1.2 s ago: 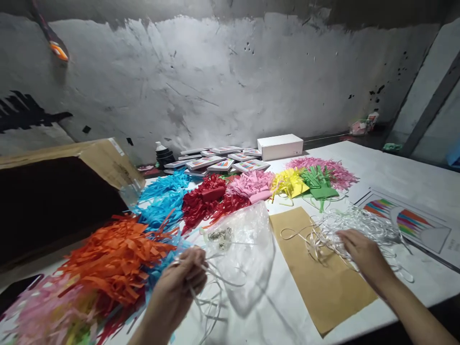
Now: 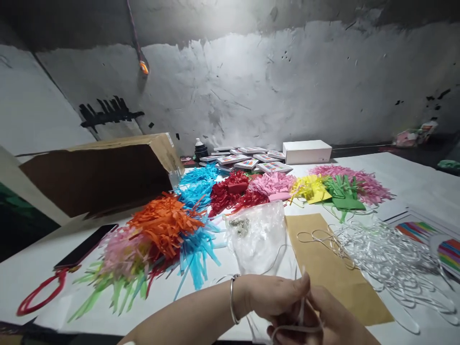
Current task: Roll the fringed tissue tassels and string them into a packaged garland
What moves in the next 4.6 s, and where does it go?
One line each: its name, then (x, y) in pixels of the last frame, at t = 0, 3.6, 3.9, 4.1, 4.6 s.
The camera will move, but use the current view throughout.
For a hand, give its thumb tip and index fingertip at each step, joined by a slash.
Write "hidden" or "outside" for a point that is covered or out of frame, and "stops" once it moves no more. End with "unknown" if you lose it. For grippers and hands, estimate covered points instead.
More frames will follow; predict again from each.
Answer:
white string: (300, 314) (187, 268) (187, 265) (214, 241) (224, 270)
blue tissue tassel: (197, 249) (170, 235) (175, 238) (182, 247) (182, 247)
left hand: (306, 272)/outside (147, 219)/(148, 217) (148, 231)/(147, 229) (135, 254)/(133, 235) (212, 270)/(218, 281)
right hand: (286, 326)/(279, 298) (189, 236)/(193, 230) (193, 235)/(198, 229) (217, 241)/(217, 244) (225, 277)/(224, 281)

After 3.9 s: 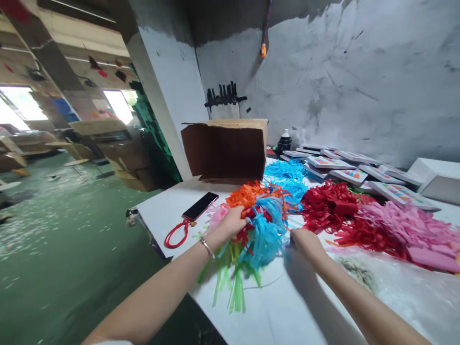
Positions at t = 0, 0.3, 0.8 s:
white string: (279, 274) (328, 276) outside
blue tissue tassel: (266, 232) (274, 248) (274, 248)
left hand: (251, 217)/(248, 212) (258, 253)/(262, 232) outside
right hand: (287, 241)/(291, 236) (335, 280)/(332, 283) outside

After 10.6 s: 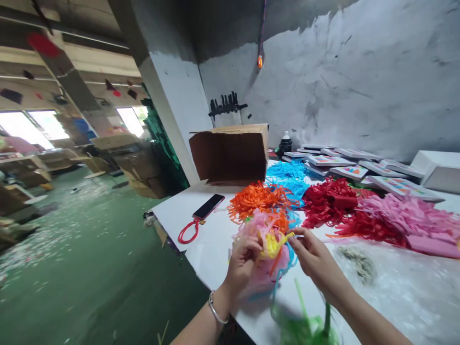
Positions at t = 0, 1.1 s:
green tissue tassel: (305, 324) (342, 319)
yellow tissue tassel: (273, 244) outside
left hand: (261, 254)/(261, 256) outside
right hand: (289, 235)/(289, 240) outside

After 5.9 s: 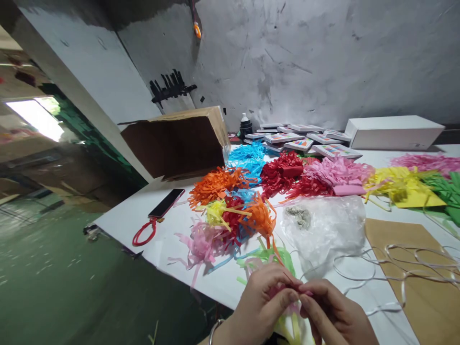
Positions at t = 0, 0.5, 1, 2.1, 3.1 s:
white string: (349, 278) (259, 248) (302, 282) (348, 276) (363, 282)
green tissue tassel: (272, 261) (357, 241) (433, 223) stops
pink tissue tassel: (295, 305) hidden hidden (432, 251) (432, 251)
orange tissue tassel: (262, 218) (262, 218) (262, 218) (271, 251) (282, 275)
left hand: (301, 291)/(304, 299) (226, 226)/(228, 234) (278, 268)/(281, 277) (281, 244)/(284, 240) (297, 259)/(297, 255)

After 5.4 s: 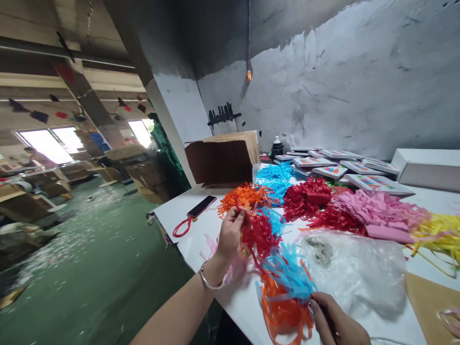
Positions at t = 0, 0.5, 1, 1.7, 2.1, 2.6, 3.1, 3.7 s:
white string: hidden outside outside (405, 340) (390, 330) (397, 338) stops
orange tissue tassel: hidden (295, 325) (273, 277) stops
blue tissue tassel: hidden (310, 289) (299, 260) stops
red tissue tassel: (257, 233) (287, 277) (297, 296) (301, 317) (305, 327) stops
left hand: (247, 213)/(245, 216) (280, 253)/(270, 271) (297, 289)/(293, 272) (295, 296)/(296, 302) (299, 290)/(304, 308) (300, 291)/(297, 304) (308, 304)/(309, 322) (306, 299)/(301, 320)

